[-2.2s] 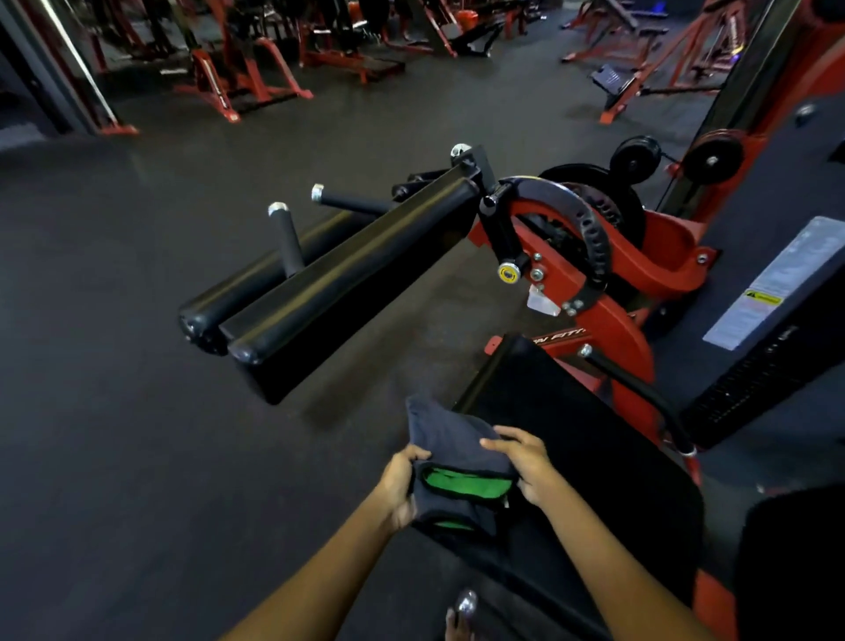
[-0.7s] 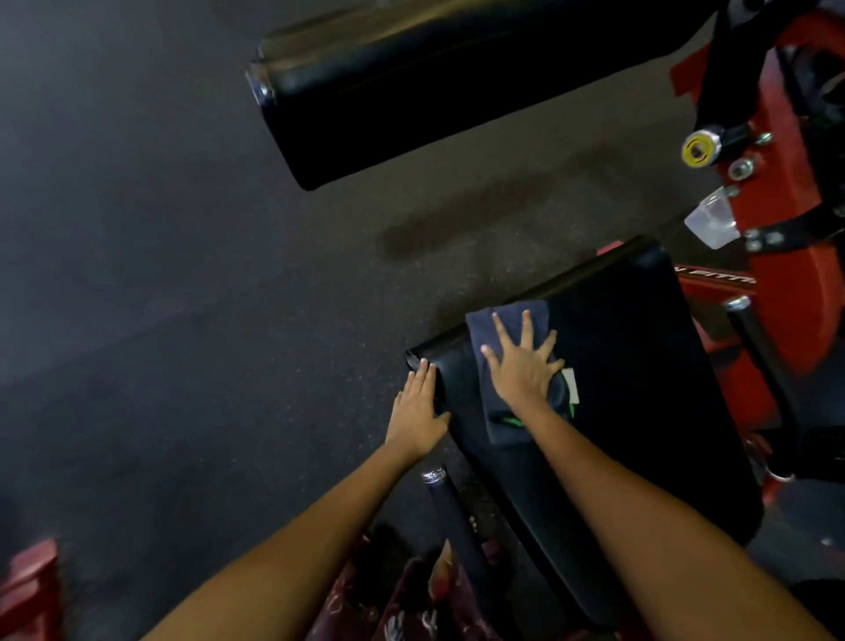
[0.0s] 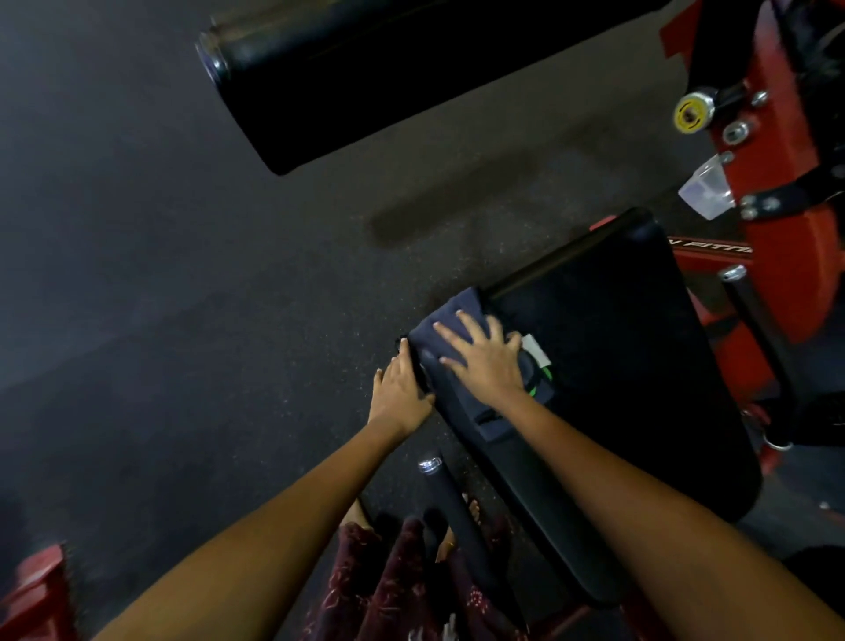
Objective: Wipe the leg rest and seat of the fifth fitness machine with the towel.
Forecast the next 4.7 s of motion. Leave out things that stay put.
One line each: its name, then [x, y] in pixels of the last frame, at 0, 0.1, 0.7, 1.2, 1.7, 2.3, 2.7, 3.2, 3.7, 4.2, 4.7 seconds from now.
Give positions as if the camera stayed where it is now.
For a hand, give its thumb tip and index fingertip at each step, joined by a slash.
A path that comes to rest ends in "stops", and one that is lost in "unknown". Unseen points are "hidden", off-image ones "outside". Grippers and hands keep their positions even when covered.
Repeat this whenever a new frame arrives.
dark blue-grey towel with green trim: [481, 363] [518, 344] [510, 384] [545, 358] [565, 335] [550, 322] [562, 308] [586, 296] [641, 264] [619, 262] [563, 315]
left hand: [432, 388]/[399, 335] [432, 378]/[404, 329] [444, 342]/[431, 322] [490, 299]/[468, 289] [499, 310]/[476, 288] [509, 323]/[479, 292] [510, 324]/[482, 290] [509, 326]/[481, 290] [511, 322]/[482, 286] [508, 319]/[483, 288] [506, 313]/[483, 286]
right hand: [447, 355]/[444, 317] [482, 322]/[494, 290] [466, 395]/[464, 352] [519, 354]/[511, 321] [549, 308]/[561, 284] [525, 307]/[526, 276] [540, 290]/[538, 267] [561, 281]/[558, 258] [623, 237]/[640, 216] [600, 237]/[619, 218] [542, 291]/[553, 268]

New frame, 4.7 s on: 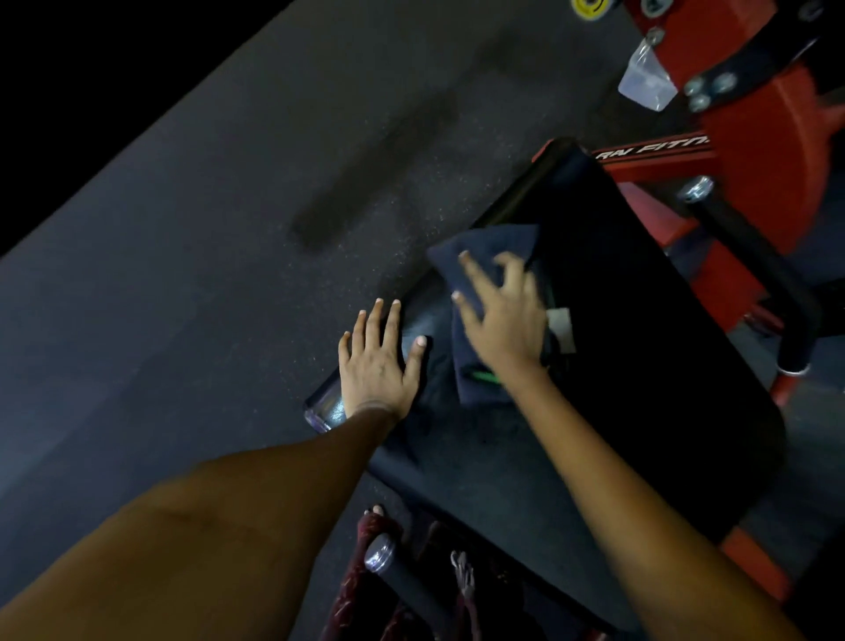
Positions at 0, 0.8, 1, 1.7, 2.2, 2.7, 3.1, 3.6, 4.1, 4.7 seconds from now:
dark blue-grey towel with green trim: [495, 313] [462, 450] [482, 499] [493, 475] [501, 463] [499, 457] [509, 445] [507, 433] [532, 408] [524, 418]
left hand: [421, 336]/[392, 302] [419, 357]/[381, 300] [384, 344]/[372, 308] [411, 372]/[394, 329] [424, 393]/[413, 347] [423, 389]/[413, 346] [421, 388]/[415, 346] [419, 387]/[417, 346] [417, 387]/[413, 349] [498, 305]/[493, 286]
right hand: [460, 291]/[468, 255] [425, 420]/[438, 380] [450, 492]/[443, 452] [456, 438]/[486, 401] [476, 425]/[499, 393] [479, 421]/[494, 391] [497, 408]/[518, 383] [489, 398]/[513, 368] [500, 376]/[531, 344] [481, 403]/[493, 360]

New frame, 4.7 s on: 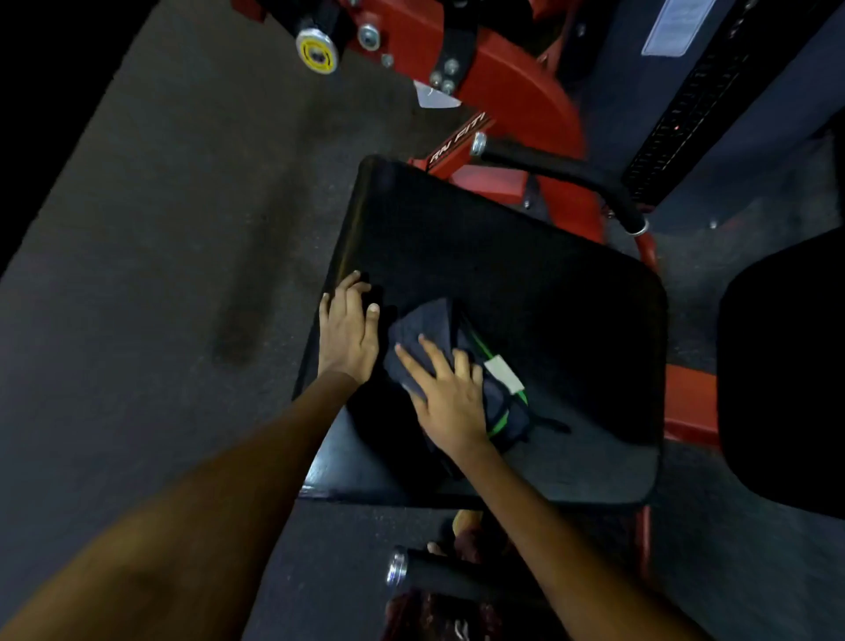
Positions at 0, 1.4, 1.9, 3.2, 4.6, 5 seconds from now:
dark blue-grey towel with green trim: [452, 377] [464, 275] [489, 279] [479, 284] [461, 368] [472, 409]
left hand: [373, 300]/[369, 290] [412, 317]/[376, 279] [422, 272]/[398, 242] [424, 274]/[394, 245] [427, 277]/[403, 240] [425, 285]/[413, 265]
right hand: [411, 385]/[402, 346] [437, 254]/[448, 224] [467, 254]/[483, 225] [452, 275]/[449, 246] [429, 336]/[449, 306] [447, 370]/[474, 348]

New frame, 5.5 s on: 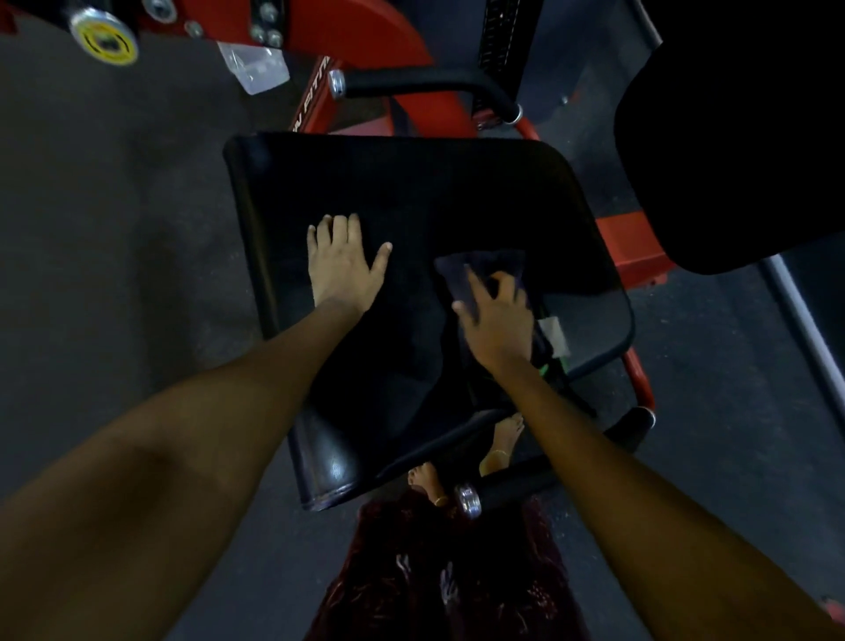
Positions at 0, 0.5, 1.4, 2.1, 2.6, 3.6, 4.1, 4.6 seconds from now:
dark blue-grey towel with green trim: [494, 326] [499, 306] [494, 284] [463, 231] [460, 198] [506, 199] [530, 192] [542, 183]
left hand: [384, 240]/[349, 214] [398, 229]/[359, 195] [386, 227]/[360, 212] [383, 171]/[360, 166] [385, 174]/[365, 154] [425, 173]/[385, 140] [462, 173]/[439, 144] [460, 178]/[439, 142]
right hand: [460, 299]/[474, 265] [465, 280]/[475, 252] [459, 282]/[448, 247] [431, 217]/[440, 183] [434, 170]/[448, 145] [483, 171]/[500, 147] [507, 163]/[525, 142] [520, 148]/[537, 127]

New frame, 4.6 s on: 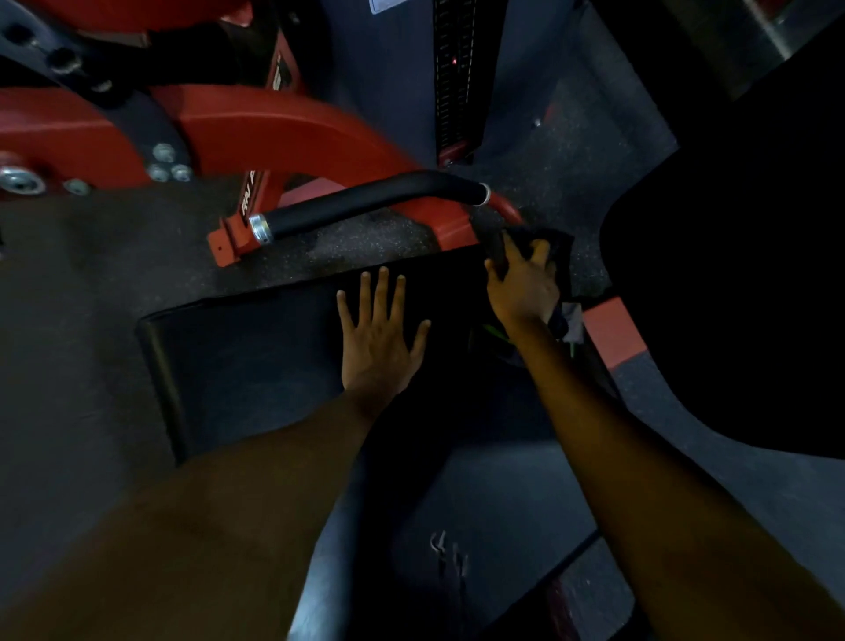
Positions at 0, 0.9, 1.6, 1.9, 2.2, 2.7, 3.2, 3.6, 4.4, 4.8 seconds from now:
dark blue-grey towel with green trim: [523, 296] [574, 367] [505, 408] [516, 477] [466, 510] [480, 573] [496, 560] [529, 516] [580, 511] [571, 522]
left hand: [425, 319]/[395, 273] [424, 318]/[396, 273] [426, 318]/[398, 274] [443, 334]/[419, 310] [441, 351]/[423, 336] [461, 429]/[444, 385] [466, 420]/[449, 365] [457, 412]/[450, 363] [502, 419]/[477, 353] [502, 406]/[481, 354]
right hand: [493, 260]/[510, 230] [551, 324]/[576, 301] [477, 367]/[501, 330] [475, 453]/[479, 411] [421, 481]/[438, 433] [434, 545]/[456, 498] [457, 526]/[476, 479] [501, 481]/[523, 444] [559, 473]/[579, 441] [546, 511]/[555, 469]

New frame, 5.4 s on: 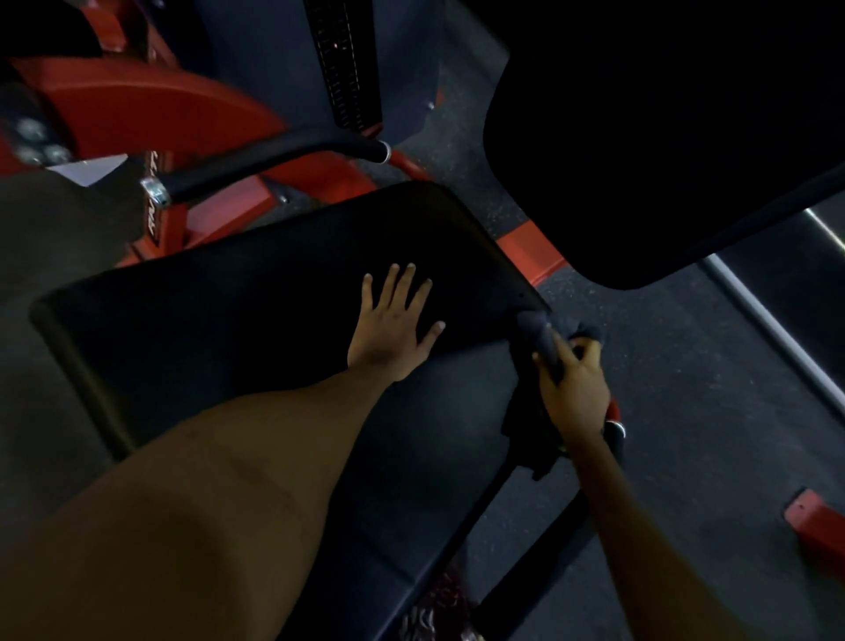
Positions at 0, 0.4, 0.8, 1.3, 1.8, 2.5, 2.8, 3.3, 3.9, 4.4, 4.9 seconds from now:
dark blue-grey towel with green trim: [554, 383] [538, 386] [515, 353] [506, 312] [470, 259] [524, 318] [523, 362] [533, 397] [496, 465] [430, 560] outside
left hand: [441, 319]/[426, 273] [443, 318]/[427, 271] [443, 317]/[427, 274] [443, 321]/[427, 278] [441, 321]/[423, 281] [444, 321]/[427, 277] [441, 320]/[425, 274] [440, 325]/[424, 285] [368, 498]/[367, 444] [345, 497]/[351, 446] [337, 480]/[344, 441]
right hand: [537, 357]/[548, 326] [516, 371]/[521, 338] [483, 333]/[492, 303] [473, 285]/[482, 261] [435, 230]/[446, 201] [498, 295]/[518, 264] [501, 341]/[522, 308] [536, 368]/[564, 341] [480, 438]/[526, 413] [406, 530]/[460, 496] [333, 612]/[402, 570]

